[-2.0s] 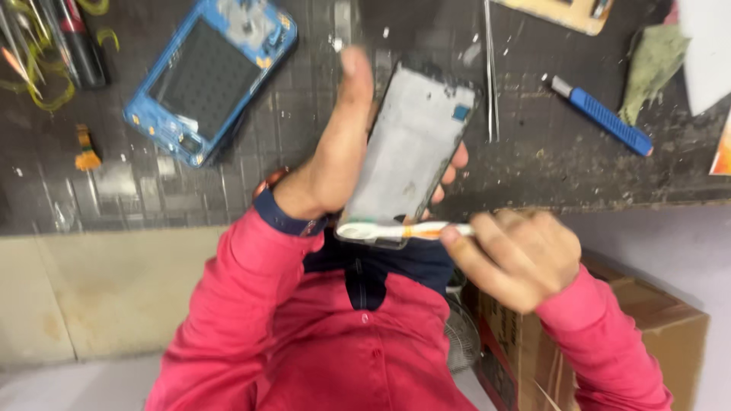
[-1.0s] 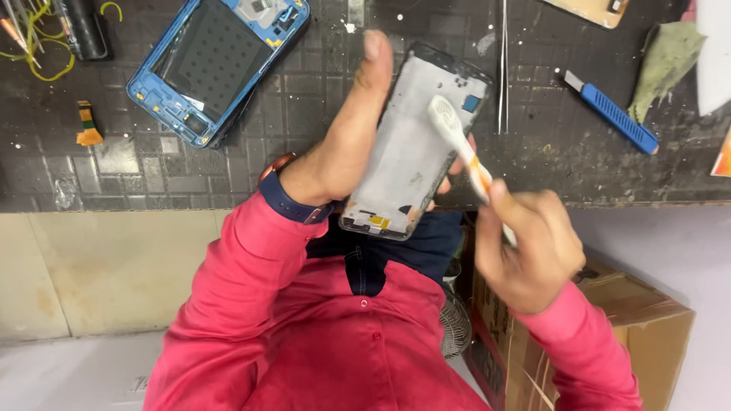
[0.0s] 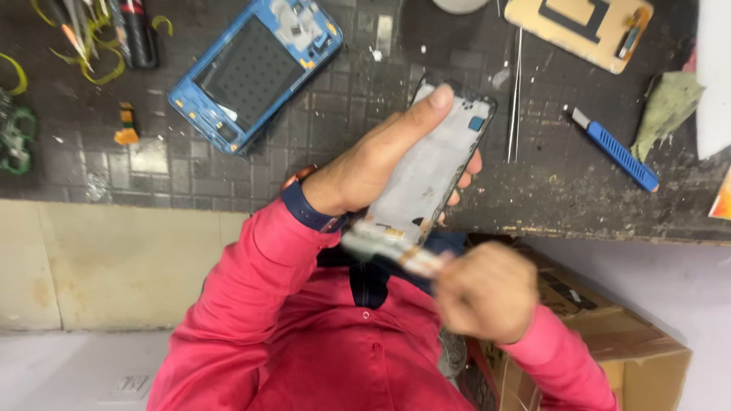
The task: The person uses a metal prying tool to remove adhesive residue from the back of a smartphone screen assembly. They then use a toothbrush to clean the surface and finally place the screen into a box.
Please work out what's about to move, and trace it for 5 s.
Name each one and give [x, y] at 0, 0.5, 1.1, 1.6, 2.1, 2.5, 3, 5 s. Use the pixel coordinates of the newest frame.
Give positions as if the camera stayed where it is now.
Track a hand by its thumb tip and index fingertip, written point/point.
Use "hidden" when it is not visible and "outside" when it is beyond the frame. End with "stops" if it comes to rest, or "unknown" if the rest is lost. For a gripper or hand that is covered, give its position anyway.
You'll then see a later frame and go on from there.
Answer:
phone chassis with circuit boards and orange cables: [429, 166] [421, 157] [439, 186] [440, 152] stops
orange and white toothbrush: [413, 259] [580, 101] stops
left hand: [436, 95]/[472, 165] [412, 110]/[459, 136] [317, 107]/[435, 124] [220, 117]/[320, 105] [231, 118]/[339, 88] outside [580, 349]/[602, 304] outside
right hand: [449, 279]/[453, 281] [511, 177]/[554, 148] [455, 223]/[481, 215] [447, 192]/[441, 180] [455, 214]/[477, 206] [632, 299]/[629, 276] outside/[684, 385] [527, 275]/[528, 275]

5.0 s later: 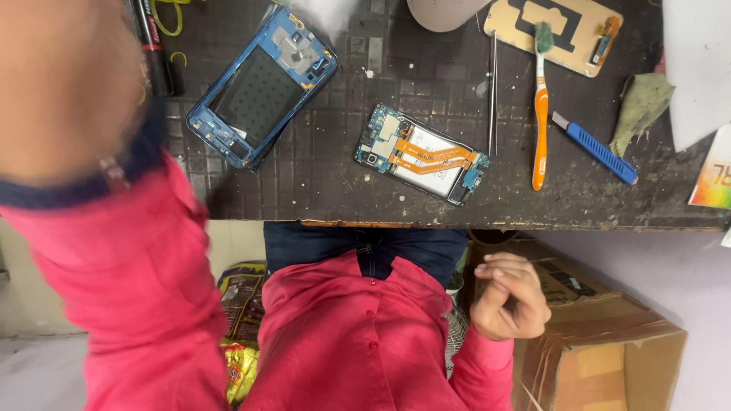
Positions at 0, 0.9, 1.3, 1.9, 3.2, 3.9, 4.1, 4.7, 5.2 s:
white KELAI padded sleeve: [320, 14] [473, 235] [495, 274] [606, 332] hidden hidden hidden hidden hidden
replacement phone screen with teal backing: hidden hidden hidden [443, 234] [416, 222] [442, 228] [513, 225] [504, 199] [574, 211]
left hand: [278, 42]/outside [387, 189]/[413, 179] [404, 199]/[433, 199] [409, 208]/[424, 193] [385, 205]/[386, 194] [351, 234]/[396, 204] [383, 253]/[408, 219] [444, 279]/[454, 242] [445, 290]/[453, 269]
right hand: [500, 273]/[500, 272] [512, 299]/[552, 216] [487, 348]/[560, 232] outside [396, 261]/[454, 161] [423, 284]/[481, 197] [514, 288]/[484, 197] [551, 242]/[469, 191] [589, 283]/[520, 197]

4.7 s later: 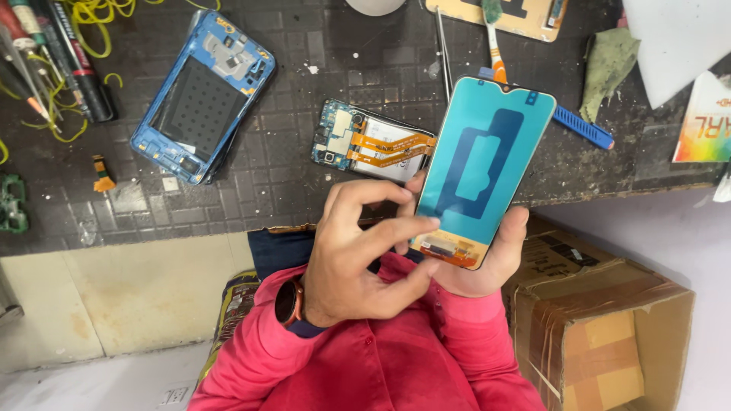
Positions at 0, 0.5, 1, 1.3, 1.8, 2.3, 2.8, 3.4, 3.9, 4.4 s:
replacement phone screen with teal backing: [484, 171] [556, 177] [566, 274] [508, 309] [438, 273] [411, 247] [400, 245] [408, 257] [409, 250] [410, 249]
left hand: [425, 263]/[429, 224] [429, 273]/[433, 253] [418, 248]/[418, 204] [406, 217]/[408, 183] [410, 178]/[464, 185] [373, 158]/[436, 162] [380, 180]/[423, 168] [402, 200]/[432, 190] [413, 209]/[425, 190] [415, 208]/[429, 191]
right hand: [535, 212]/[448, 166] [576, 252]/[500, 167] [490, 299]/[593, 218] [403, 284]/[508, 209] [411, 233]/[481, 262] [432, 255]/[449, 254] [473, 231]/[489, 229] [433, 202]/[458, 190] [431, 193]/[459, 187] [430, 191]/[444, 195]

